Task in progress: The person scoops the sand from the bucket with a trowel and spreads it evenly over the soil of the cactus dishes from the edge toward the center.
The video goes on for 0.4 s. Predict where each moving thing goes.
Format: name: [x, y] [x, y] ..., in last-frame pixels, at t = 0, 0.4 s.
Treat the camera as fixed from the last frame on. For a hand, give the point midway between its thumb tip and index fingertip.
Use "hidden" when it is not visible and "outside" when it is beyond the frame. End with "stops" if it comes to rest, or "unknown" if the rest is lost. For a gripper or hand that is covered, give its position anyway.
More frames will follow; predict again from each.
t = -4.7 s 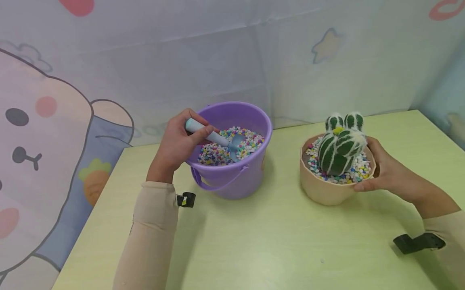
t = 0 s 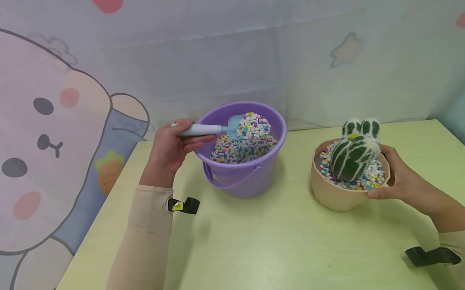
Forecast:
light blue trowel: [223, 129] [229, 121]

